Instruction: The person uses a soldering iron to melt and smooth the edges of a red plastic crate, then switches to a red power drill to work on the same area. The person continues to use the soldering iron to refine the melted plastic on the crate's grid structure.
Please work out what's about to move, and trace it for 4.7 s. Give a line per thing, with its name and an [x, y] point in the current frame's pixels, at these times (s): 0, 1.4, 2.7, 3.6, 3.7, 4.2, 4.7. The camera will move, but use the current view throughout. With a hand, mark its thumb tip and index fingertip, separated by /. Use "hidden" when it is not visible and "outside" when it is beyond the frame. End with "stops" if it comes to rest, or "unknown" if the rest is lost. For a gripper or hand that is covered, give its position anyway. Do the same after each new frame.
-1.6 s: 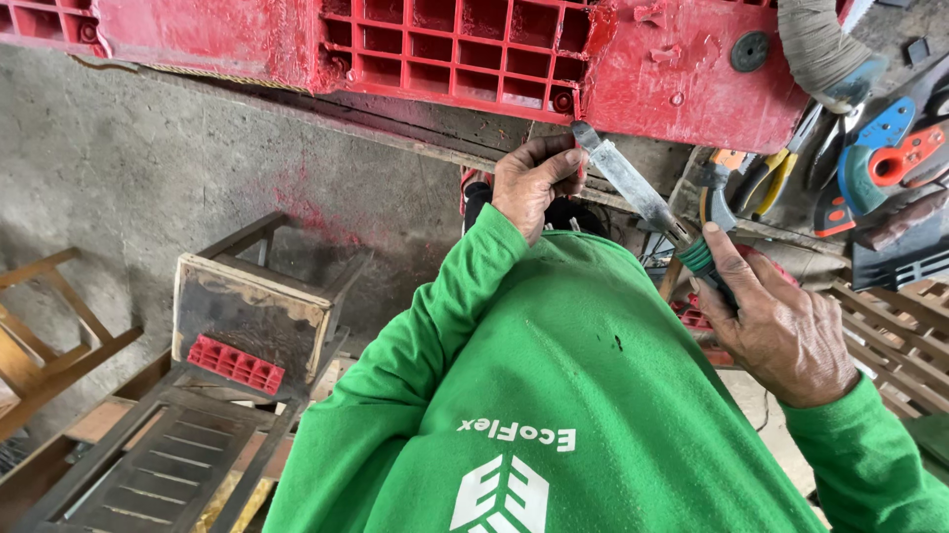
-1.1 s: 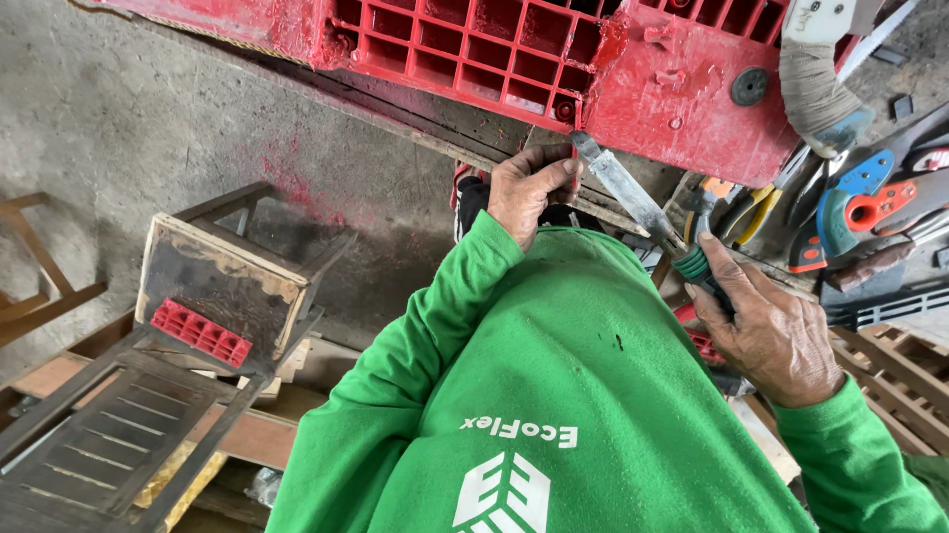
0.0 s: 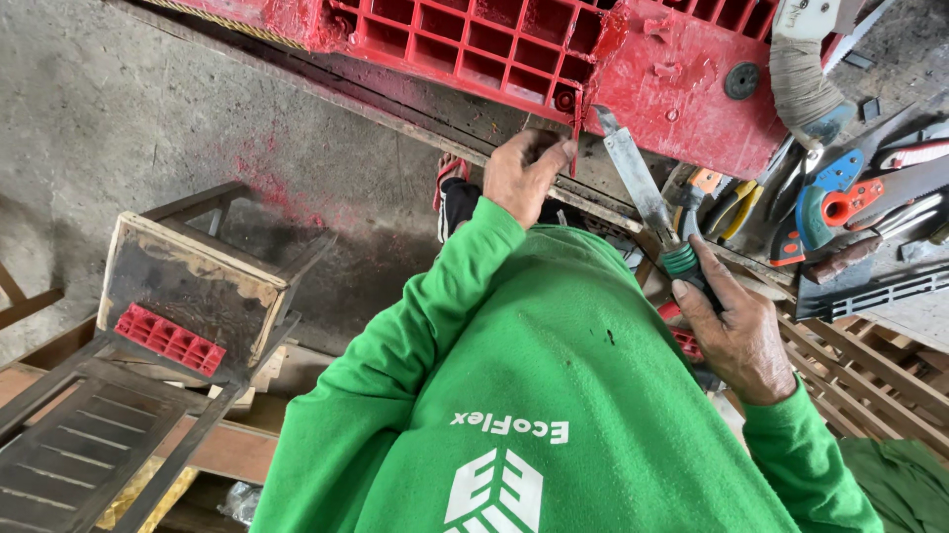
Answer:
soldering iron with green handle: [660, 222] [627, 237] [624, 234] [604, 273] [627, 238] stops
thin red plastic strip: [575, 141] [614, 137] stops
left hand: [566, 148]/[558, 155] [602, 104]/[605, 88] [610, 100]/[615, 82] [606, 135]/[610, 120] [604, 121]/[606, 106] [597, 105]/[603, 87] [595, 103]/[603, 86]
right hand: [678, 292]/[697, 238] [617, 303]/[655, 257] [616, 301]/[652, 254] [602, 311]/[643, 260] [609, 305]/[647, 260] [617, 297]/[658, 252] [619, 293]/[658, 248]

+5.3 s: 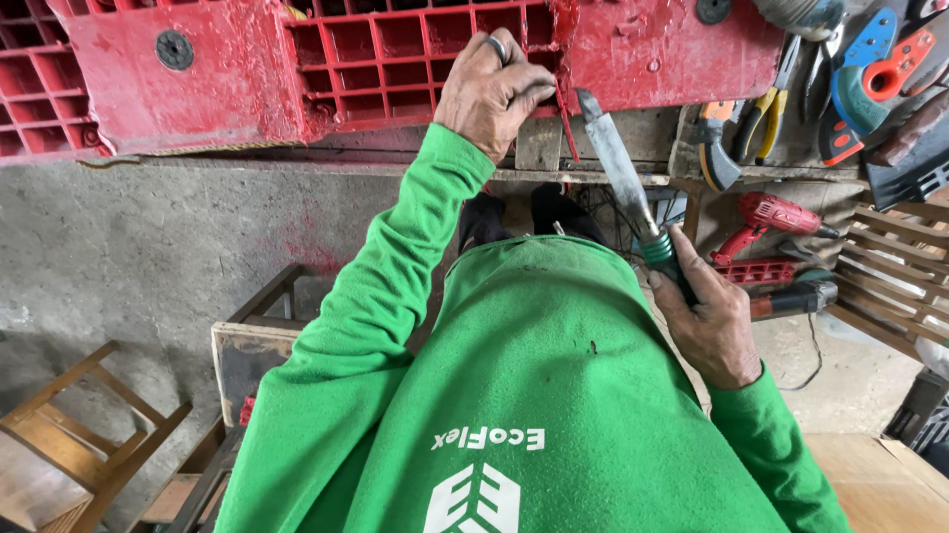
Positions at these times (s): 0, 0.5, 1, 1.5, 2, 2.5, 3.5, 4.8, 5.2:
soldering iron with green handle: [641, 216] [633, 214] [630, 216] [632, 210] [640, 218] [630, 230] [566, 225] [549, 223] [537, 219]
left hand: [552, 92]/[546, 78] [555, 95]/[545, 83] [555, 93]/[546, 82] [556, 95]/[545, 83] [557, 88]/[553, 77] [545, 83]/[561, 74] [537, 83]/[556, 69] [532, 69]/[555, 64] [533, 64]/[554, 58]
right hand: [652, 277]/[674, 224] [645, 277]/[666, 222] [645, 280]/[668, 226] [645, 277]/[668, 223] [654, 288]/[677, 232] [648, 304]/[663, 254] [565, 305]/[590, 252] [537, 310]/[568, 247] [529, 320]/[550, 250]

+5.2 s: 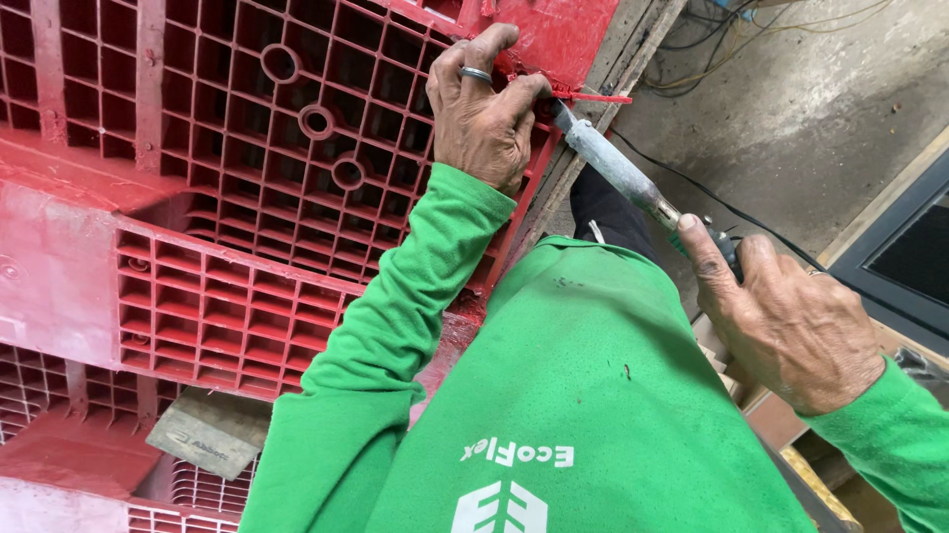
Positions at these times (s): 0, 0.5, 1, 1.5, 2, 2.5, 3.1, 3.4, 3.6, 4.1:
soldering iron with green handle: [655, 204] [654, 204] [651, 214] [654, 210] [673, 211] [653, 221] [646, 215] [646, 208] [650, 205] [685, 202]
left hand: [532, 104]/[543, 87] [535, 106]/[545, 88] [534, 106]/[540, 87] [534, 104]/[540, 88] [515, 101]/[533, 73] [510, 101]/[528, 74] [503, 104]/[520, 77] [503, 96]/[516, 73] [505, 96]/[516, 73] [506, 79]/[515, 55]
right hand: [734, 291]/[693, 222] [722, 290]/[690, 225] [699, 299]/[683, 237] [709, 291]/[688, 227] [727, 282]/[708, 221] [692, 287]/[695, 236] [674, 281]/[682, 227] [677, 276]/[688, 214] [679, 270]/[688, 209] [726, 270]/[725, 210]

